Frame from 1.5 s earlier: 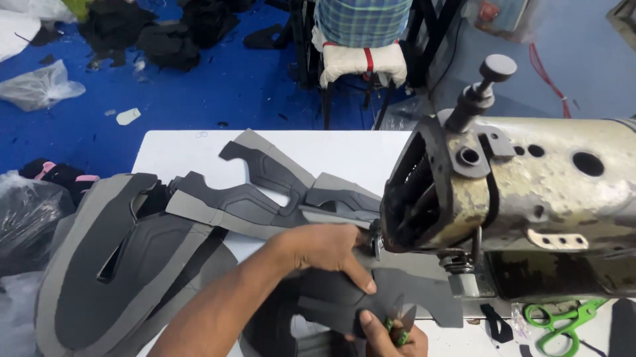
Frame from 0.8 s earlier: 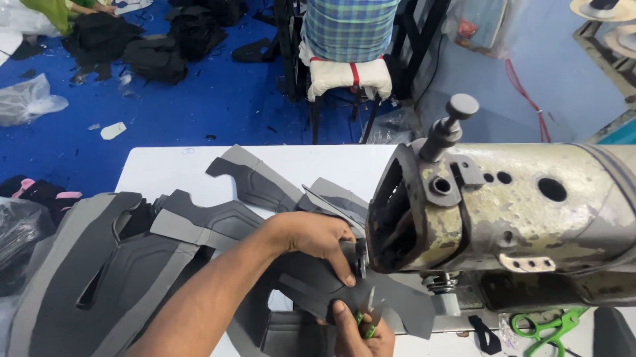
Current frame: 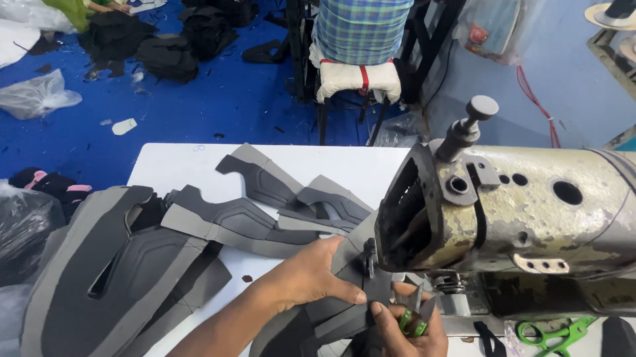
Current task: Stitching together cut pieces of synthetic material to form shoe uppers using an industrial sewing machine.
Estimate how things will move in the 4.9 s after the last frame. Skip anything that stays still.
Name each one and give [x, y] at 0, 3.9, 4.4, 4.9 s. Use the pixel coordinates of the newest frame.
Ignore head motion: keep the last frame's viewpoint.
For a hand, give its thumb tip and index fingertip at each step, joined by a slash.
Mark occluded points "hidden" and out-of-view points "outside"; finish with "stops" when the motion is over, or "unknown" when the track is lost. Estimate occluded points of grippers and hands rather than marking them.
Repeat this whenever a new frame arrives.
black and grey shoe upper: [353, 288] [375, 279] [379, 284] [379, 284]
black and grey shoe upper: [328, 210] [328, 210] [266, 190] [252, 219]
left hand: [362, 301]/[345, 242] [313, 254]/[289, 218] [285, 218]/[284, 209] [275, 286]/[258, 261]

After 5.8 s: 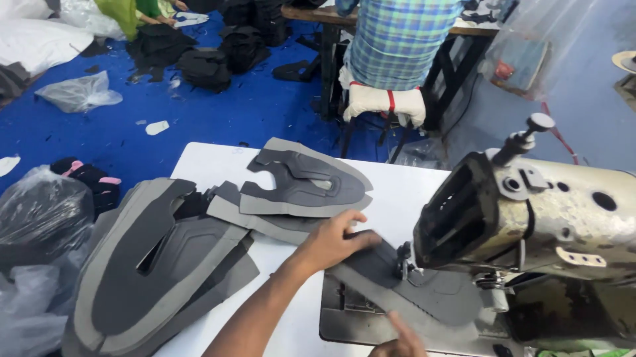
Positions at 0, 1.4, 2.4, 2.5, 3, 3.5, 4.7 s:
green-handled thread snips: hidden [469, 347] [480, 322] [479, 321] [456, 321] [449, 327] [463, 315]
black and grey shoe upper: [407, 278] [394, 286] [405, 283] [406, 283] [400, 285] [389, 278] [397, 235]
left hand: [376, 231]/[365, 205] [389, 342]/[384, 295] [393, 302]/[381, 266] [395, 296]/[385, 260] [391, 273]/[396, 238] [388, 308]/[373, 262] [392, 252]/[407, 243]
right hand: [381, 344]/[391, 318] [449, 332]/[470, 306] [444, 312]/[457, 283] [444, 311]/[455, 287] [427, 317]/[432, 296] [419, 323]/[425, 301] [436, 301]/[440, 296]

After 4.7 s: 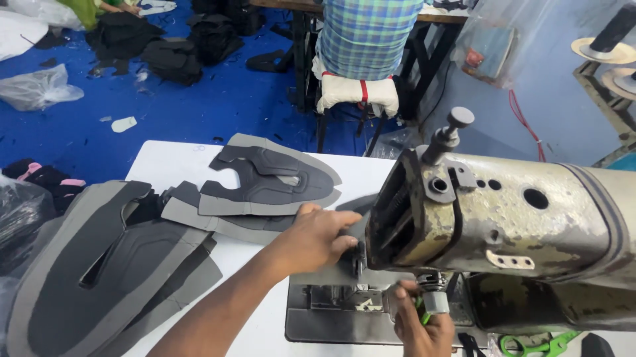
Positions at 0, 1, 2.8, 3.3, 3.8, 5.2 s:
green-handled thread snips: [422, 307] [447, 297] hidden hidden outside outside
black and grey shoe upper: [350, 233] [338, 250] stops
black and grey shoe upper: [99, 273] [99, 273] [86, 231] [244, 292] [406, 355] [386, 354]
left hand: [347, 250]/[362, 240] [235, 312]/[234, 302] [100, 261]/[53, 240] unknown
right hand: [396, 296]/[401, 290] [433, 307]/[436, 297] unknown

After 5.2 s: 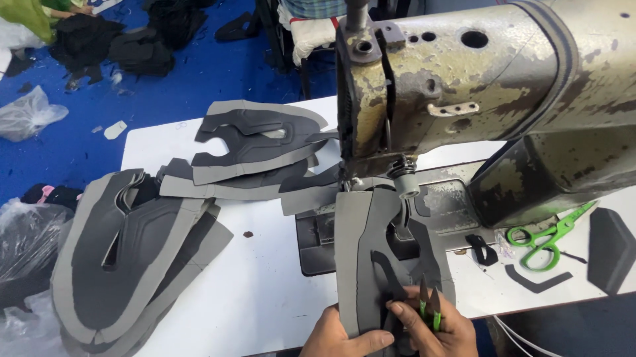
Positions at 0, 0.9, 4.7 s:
green-handled thread snips: [430, 306] [433, 297] [461, 305]
black and grey shoe upper: [388, 273] [382, 274] [400, 265]
left hand: [388, 335]/[384, 302] [386, 339]/[372, 291] [385, 316]/[381, 283]
right hand: [399, 305]/[406, 293] [401, 299]/[406, 276] [414, 296]/[423, 287]

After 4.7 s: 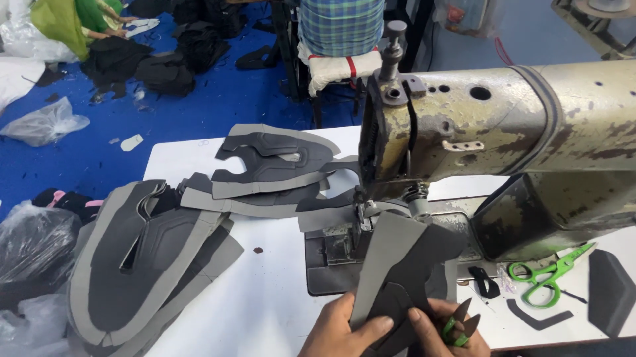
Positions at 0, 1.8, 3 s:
green-handled thread snips: [460, 326] [383, 271] [411, 248]
black and grey shoe upper: [402, 283] [346, 243] [353, 229]
left hand: [387, 329]/[384, 298] [348, 226]/[351, 228] [352, 224]/[360, 198]
right hand: [415, 315]/[423, 306] [353, 278]/[360, 267] [377, 246]/[394, 229]

